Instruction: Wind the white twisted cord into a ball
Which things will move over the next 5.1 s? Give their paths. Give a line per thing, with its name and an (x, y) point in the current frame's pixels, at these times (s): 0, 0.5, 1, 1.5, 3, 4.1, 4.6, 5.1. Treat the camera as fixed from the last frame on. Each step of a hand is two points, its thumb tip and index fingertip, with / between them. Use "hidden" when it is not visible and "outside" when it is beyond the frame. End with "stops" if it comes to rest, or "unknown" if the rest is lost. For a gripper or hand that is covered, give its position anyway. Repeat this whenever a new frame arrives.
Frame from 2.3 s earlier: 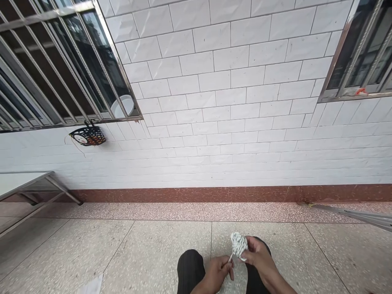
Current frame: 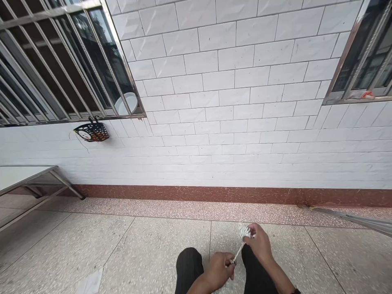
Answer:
white twisted cord ball: (246, 234) (238, 281) (243, 262) (244, 238) (234, 262) (248, 232) (229, 241) (243, 223)
left hand: (234, 266)/(236, 273) (227, 256)/(227, 264) (223, 255)/(225, 265) (226, 275)/(232, 282) (233, 257)/(237, 267) (233, 266)/(233, 277) (230, 253)/(229, 236) (232, 279)/(231, 291)
right hand: (247, 238)/(247, 233) outside/(238, 279) (248, 277)/(242, 260) (247, 249)/(242, 237) (236, 275)/(233, 261) (248, 239)/(248, 230) (231, 245)/(228, 234) (243, 233)/(243, 227)

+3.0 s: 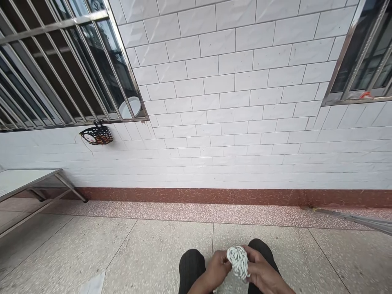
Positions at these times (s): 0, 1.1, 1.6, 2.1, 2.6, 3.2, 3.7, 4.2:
white twisted cord ball: (238, 261) (250, 232) (232, 240) (245, 223) (235, 282) (246, 235) (239, 276) (241, 259)
left hand: (237, 257)/(240, 267) (236, 266)/(236, 277) (233, 253)/(232, 236) (235, 279)/(235, 291) (229, 256)/(228, 266) (237, 279)/outside (236, 256)/(238, 263) (237, 258)/(239, 242)
right hand: (240, 274)/(236, 261) (251, 237)/(250, 229) (234, 243)/(231, 233) (246, 232)/(246, 227) (241, 293)/(236, 279) (248, 240)/(249, 235) (244, 291)/(239, 275) (243, 264)/(242, 254)

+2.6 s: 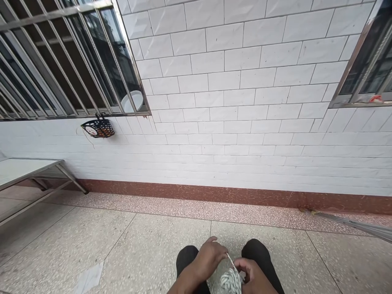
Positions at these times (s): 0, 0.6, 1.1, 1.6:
white twisted cord ball: (231, 282) (244, 236) (235, 275) (238, 260)
left hand: (226, 255)/(224, 265) (233, 278)/outside (233, 255)/(235, 263) (234, 258)/(237, 242)
right hand: (237, 293)/(232, 279) (246, 240)/(247, 235) (240, 291)/(236, 274) (241, 264)/(239, 255)

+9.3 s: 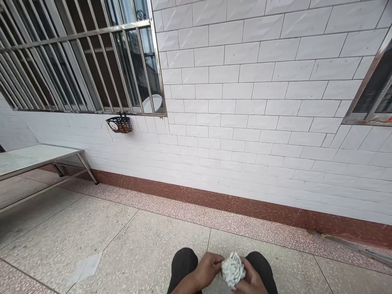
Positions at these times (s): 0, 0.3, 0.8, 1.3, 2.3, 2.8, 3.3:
white twisted cord ball: (233, 270) (245, 249) (229, 280) (233, 267) (233, 286) (243, 255) (249, 252)
left hand: (225, 267)/(224, 277) (235, 286)/outside (223, 265)/(220, 274) (223, 263)/(223, 273) (228, 270)/(226, 275) (228, 287)/outside outside

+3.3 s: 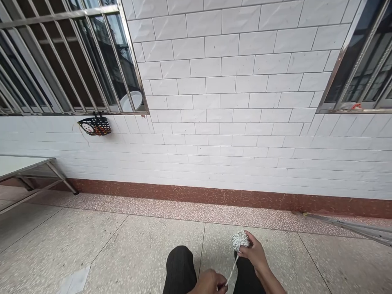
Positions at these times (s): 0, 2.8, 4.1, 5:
white twisted cord ball: (240, 241) (227, 252) (237, 239) (240, 228)
left hand: (232, 291)/outside (223, 265)/(221, 271) (229, 262)/(230, 268) outside
right hand: (241, 246)/(242, 231) (226, 257)/(227, 249) (236, 242)/(239, 233) (237, 232)/(240, 221)

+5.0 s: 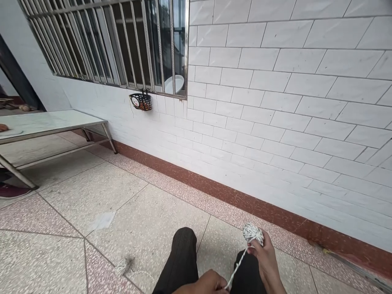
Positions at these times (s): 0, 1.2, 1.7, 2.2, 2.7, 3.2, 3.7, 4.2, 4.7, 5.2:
white twisted cord ball: (252, 235) (236, 268) (253, 244) (225, 280) (239, 271) (234, 273) (234, 277) (259, 247) (235, 270) (250, 250)
left hand: outside (233, 263)/(234, 273) outside (228, 268)/(224, 271) (228, 265)/(222, 277) (230, 281)/(225, 283) (231, 262)/(229, 272) (241, 258)/(240, 271) (229, 261)/(228, 268) (235, 284)/outside
right hand: (250, 238)/(254, 229) (238, 273)/(235, 255) (249, 247)/(255, 237) unknown

